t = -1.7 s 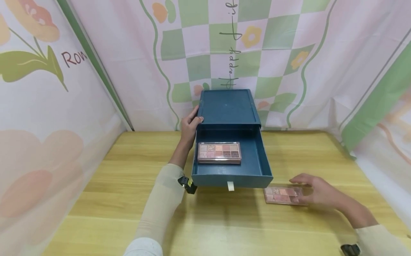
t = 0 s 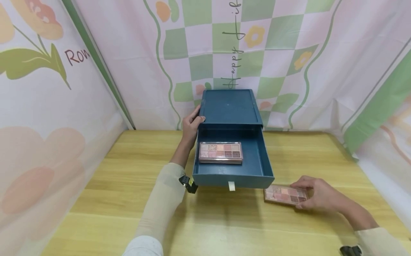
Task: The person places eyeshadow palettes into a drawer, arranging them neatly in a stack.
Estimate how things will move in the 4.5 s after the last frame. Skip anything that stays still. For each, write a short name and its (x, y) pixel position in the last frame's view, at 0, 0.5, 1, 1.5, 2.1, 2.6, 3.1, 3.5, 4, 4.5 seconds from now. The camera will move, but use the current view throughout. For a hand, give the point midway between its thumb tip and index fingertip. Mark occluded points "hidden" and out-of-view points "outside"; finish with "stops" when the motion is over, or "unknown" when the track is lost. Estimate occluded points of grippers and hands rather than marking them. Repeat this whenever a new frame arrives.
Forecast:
pink eyeshadow palette in clear case: (286, 196) (290, 185) (295, 172) (298, 157) (283, 145) (248, 141) (227, 145) (220, 147) stops
right hand: (300, 197) (305, 187) (312, 176) (318, 161) (301, 150) (266, 145) (243, 146) (237, 148) (238, 147) (259, 146)

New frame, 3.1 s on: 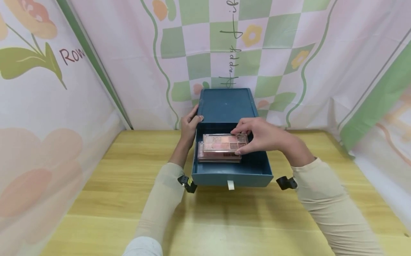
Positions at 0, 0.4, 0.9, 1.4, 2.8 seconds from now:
right hand: (241, 145) (236, 147) (237, 146) (258, 145) (234, 186)

